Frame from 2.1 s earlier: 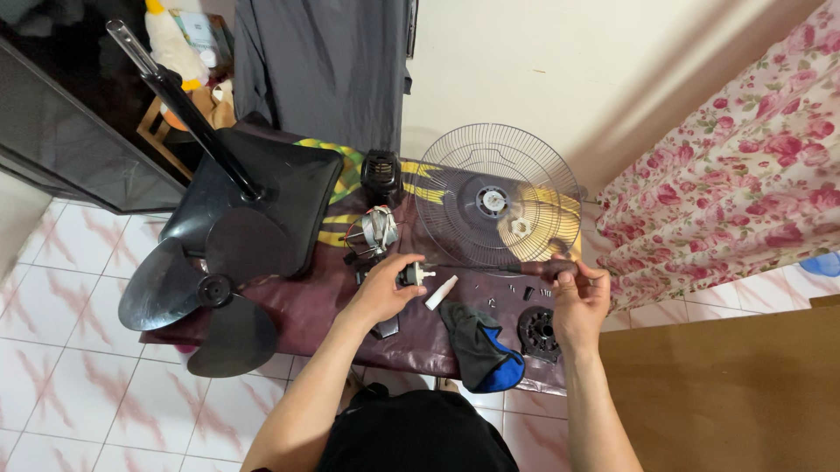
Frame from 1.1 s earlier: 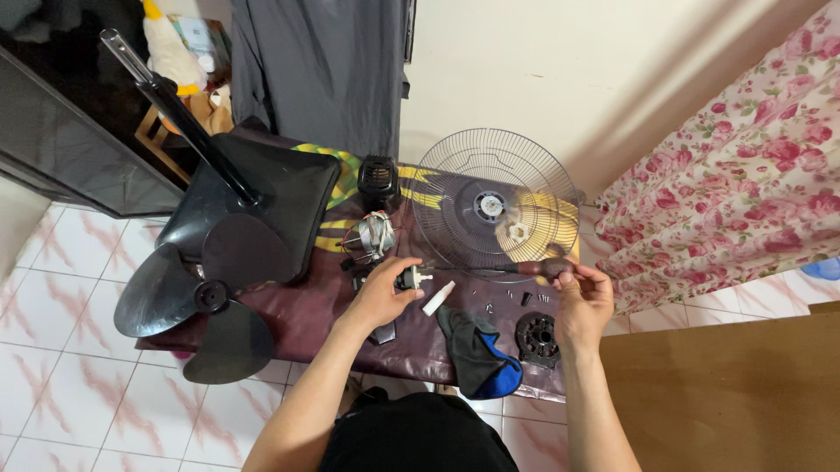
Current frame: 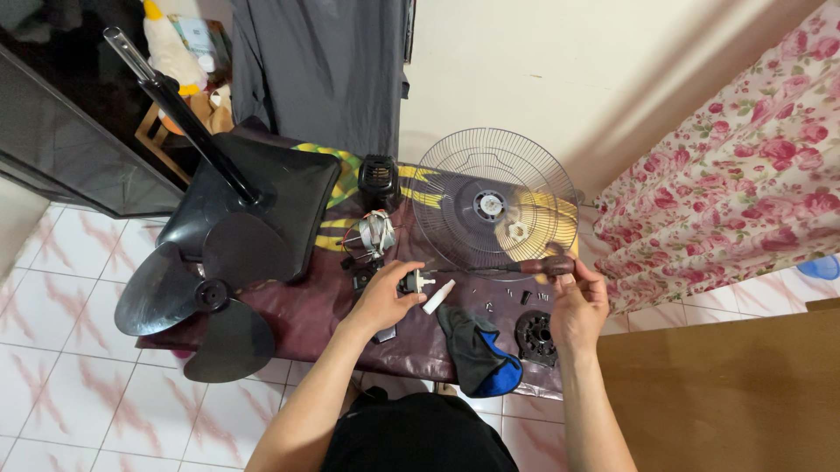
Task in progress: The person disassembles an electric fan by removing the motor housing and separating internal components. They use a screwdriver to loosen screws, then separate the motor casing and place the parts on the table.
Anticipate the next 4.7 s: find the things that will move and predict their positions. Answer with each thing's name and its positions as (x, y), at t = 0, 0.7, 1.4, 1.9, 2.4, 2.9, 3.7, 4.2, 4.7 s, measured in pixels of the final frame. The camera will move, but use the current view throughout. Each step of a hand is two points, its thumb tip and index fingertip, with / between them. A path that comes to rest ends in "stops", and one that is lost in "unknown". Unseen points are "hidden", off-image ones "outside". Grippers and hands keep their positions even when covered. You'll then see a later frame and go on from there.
screwdriver with dark red handle: (509, 267) (509, 272) (510, 273) (508, 269) (508, 276) (507, 276) (505, 276) (501, 275) (470, 313)
small dark metal gearbox housing: (408, 283) (408, 284) (410, 284) (408, 279) (410, 279) (408, 279) (403, 280) (404, 278) (384, 265)
white plastic gearbox cover: (421, 281) (421, 282) (425, 281) (421, 278) (424, 278) (421, 278) (417, 279) (416, 277) (397, 259)
left hand: (424, 299)/(422, 266) (424, 299)/(423, 266) (426, 300)/(426, 263) (425, 285)/(424, 262) (428, 287)/(426, 264) (425, 288)/(423, 263) (421, 289)/(418, 265) (420, 286)/(418, 263) (395, 265)/(390, 250)
right hand: (570, 279)/(578, 270) (572, 275)/(577, 275) (569, 273)/(582, 275) (566, 278)/(579, 272) (561, 275)/(567, 270) (558, 274)/(569, 267) (561, 278)/(576, 270) (549, 287)/(563, 275) (497, 324)/(511, 319)

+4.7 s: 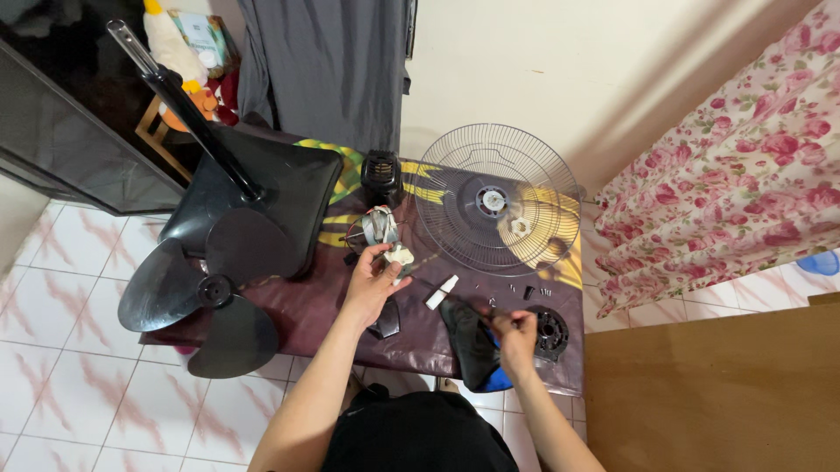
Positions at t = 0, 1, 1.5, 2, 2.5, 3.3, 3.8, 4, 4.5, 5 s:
screwdriver with dark red handle: (472, 309) (429, 337) stops
small dark metal gearbox housing: (386, 262) (410, 281) (417, 279) (430, 275) (435, 273) (437, 270) (433, 266) (431, 266) (438, 286) (465, 298)
white plastic gearbox cover: (399, 257) (422, 275) (429, 276) (441, 273) (449, 269) (451, 265) (448, 263) (444, 264) (450, 283) (477, 297)
left hand: (397, 263)/(392, 247) (423, 292)/(409, 269) (435, 294)/(422, 266) (444, 289)/(439, 260) (450, 287)/(445, 259) (450, 283)/(448, 254) (451, 280)/(447, 250) (449, 280)/(446, 251) (448, 300)/(449, 272) (473, 310)/(472, 282)
right hand: (499, 320)/(514, 315) (430, 282)/(432, 278) (439, 275)/(441, 276) (452, 271)/(452, 272) (456, 280)/(455, 278) (460, 277)/(459, 272) (456, 265)/(458, 265) (456, 262)/(456, 263) (460, 280)/(459, 280) (486, 294)/(484, 297)

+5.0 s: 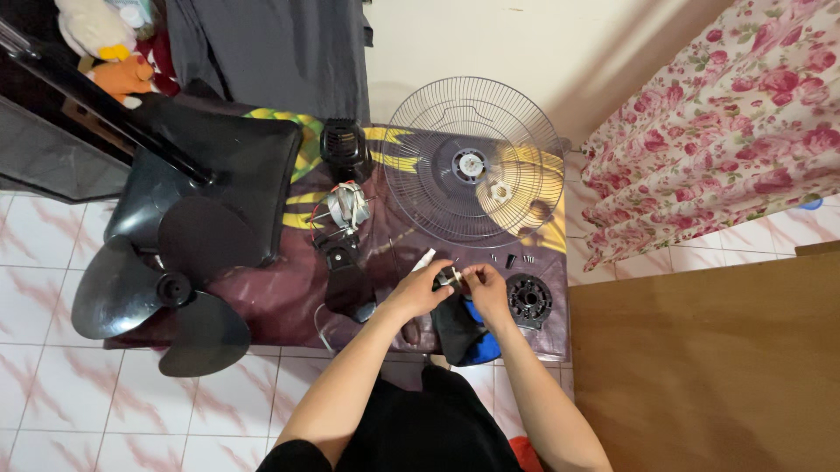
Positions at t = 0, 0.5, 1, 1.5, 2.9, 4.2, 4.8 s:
small dark metal gearbox housing: (442, 278) (438, 279) (416, 253) (402, 252) (422, 257) (427, 244) (436, 246)
white plastic gearbox cover: (457, 275) (475, 281) (466, 270) (444, 255) stops
small round cream gear: hidden hidden (452, 292) (445, 289) (442, 268) (424, 252) (429, 253)
left hand: (452, 291)/(450, 260) (451, 285)/(434, 266) (426, 262)/(414, 238) (406, 263)/(404, 235) (418, 278)/(418, 244) (422, 268)/(423, 233) (426, 272)/(428, 237)
right hand: (466, 269)/(465, 272) (488, 273)/(478, 273) (474, 265)/(473, 264) (443, 287)/(450, 275) (455, 272)/(448, 261) (432, 256)/(447, 238) (435, 269)/(435, 255)

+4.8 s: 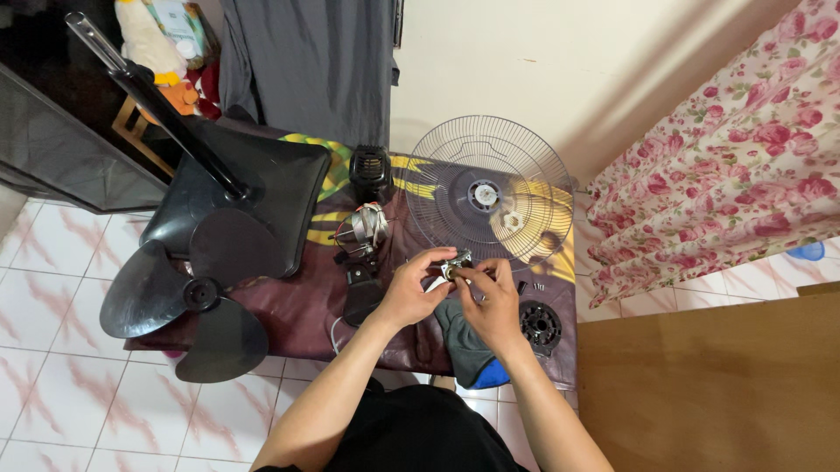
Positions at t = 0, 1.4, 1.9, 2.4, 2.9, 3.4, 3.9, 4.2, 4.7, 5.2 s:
small dark metal gearbox housing: (455, 265) (420, 267) (421, 263) (426, 253) stops
small round cream gear: (453, 267) (420, 268) (423, 261) hidden hidden hidden hidden hidden hidden hidden
blue and grey cloth: (471, 347) (471, 347) (460, 347) (459, 344) (458, 345) (471, 343) (466, 346) (466, 344) (469, 344) (455, 335)
left hand: (450, 284)/(454, 252) (422, 279)/(412, 257) (427, 272)/(414, 254) (424, 266)/(412, 252) (439, 298)/(433, 289) (465, 330)/(477, 304) (477, 343)/(472, 318) (480, 344)/(474, 319) (496, 357)/(489, 329) (532, 360)/(521, 336)
right hand: (459, 282)/(460, 268) (462, 337)/(460, 313) (460, 335)/(458, 329) (455, 330)/(457, 323) (458, 318)/(457, 311) (518, 326)/(518, 321) (543, 331)/(551, 315) (543, 334)/(549, 316) (572, 331)/(565, 327) (553, 357)/(558, 339)

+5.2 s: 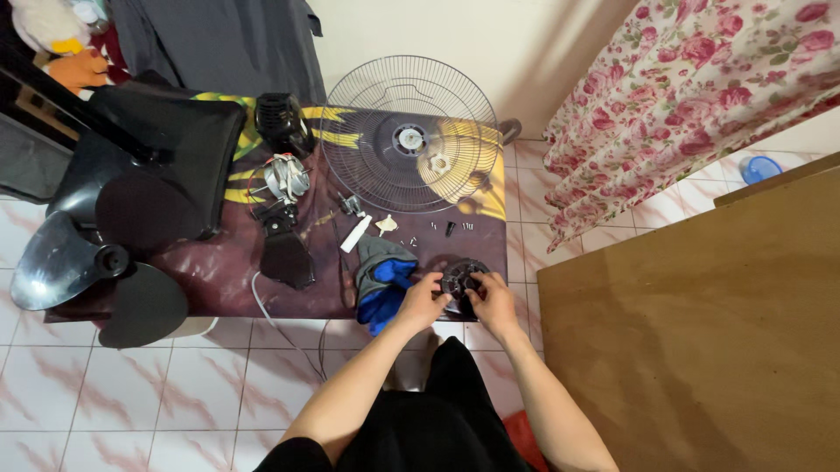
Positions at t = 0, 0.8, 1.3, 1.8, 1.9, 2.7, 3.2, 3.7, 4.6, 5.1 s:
blue and grey cloth: (383, 285) (383, 285) (383, 285) (393, 280) (393, 282) (399, 293) stops
round black perforated motor cover: (465, 282) (460, 259) (452, 265) stops
left hand: (448, 298)/(440, 276) (459, 286)/(460, 277) (449, 271)/(438, 270) (433, 259)/(426, 253) (421, 253)/(416, 246) (400, 242)/(395, 230) (397, 233)/(393, 235) (397, 232)/(394, 235) (408, 241)/(405, 245) (412, 244)/(410, 242)
right hand: (468, 293)/(473, 275) (467, 252)/(460, 255) (495, 255)/(495, 252) (476, 254)/(475, 249) (467, 253)/(465, 248) (407, 231)/(408, 226) (409, 233)/(407, 224) (405, 231)/(407, 227) (421, 245)/(418, 235) (445, 240)/(444, 234)

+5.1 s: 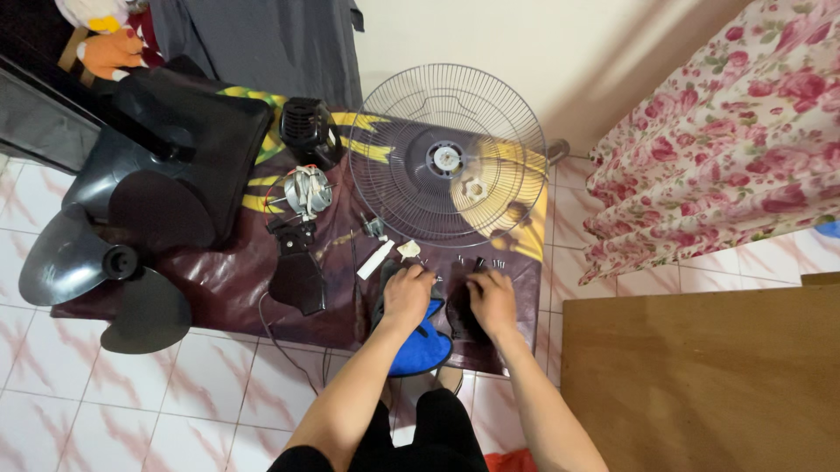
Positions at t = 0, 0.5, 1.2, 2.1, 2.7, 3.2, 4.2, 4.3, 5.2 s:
blue and grey cloth: (415, 328) (404, 319) (414, 324) (405, 379) (424, 385) (452, 390) (448, 396) (442, 395) (441, 324)
round black perforated motor cover: (472, 308) (490, 309) (498, 315) stops
left hand: (432, 282)/(431, 279) (458, 314)/(457, 308) (404, 329)/(403, 318) (320, 358)/(312, 353) (310, 349)/(302, 350) (445, 424)/(456, 421) (411, 418)/(396, 356) (406, 429)/(398, 364) (405, 333)/(396, 325)
right hand: (469, 282)/(470, 275) (496, 325)/(488, 305) (461, 337)/(455, 321) (487, 388)/(487, 368) (530, 401)/(542, 397) (447, 441)/(460, 417) (497, 392)/(514, 369) (484, 397)/(496, 373) (408, 378)/(407, 336)

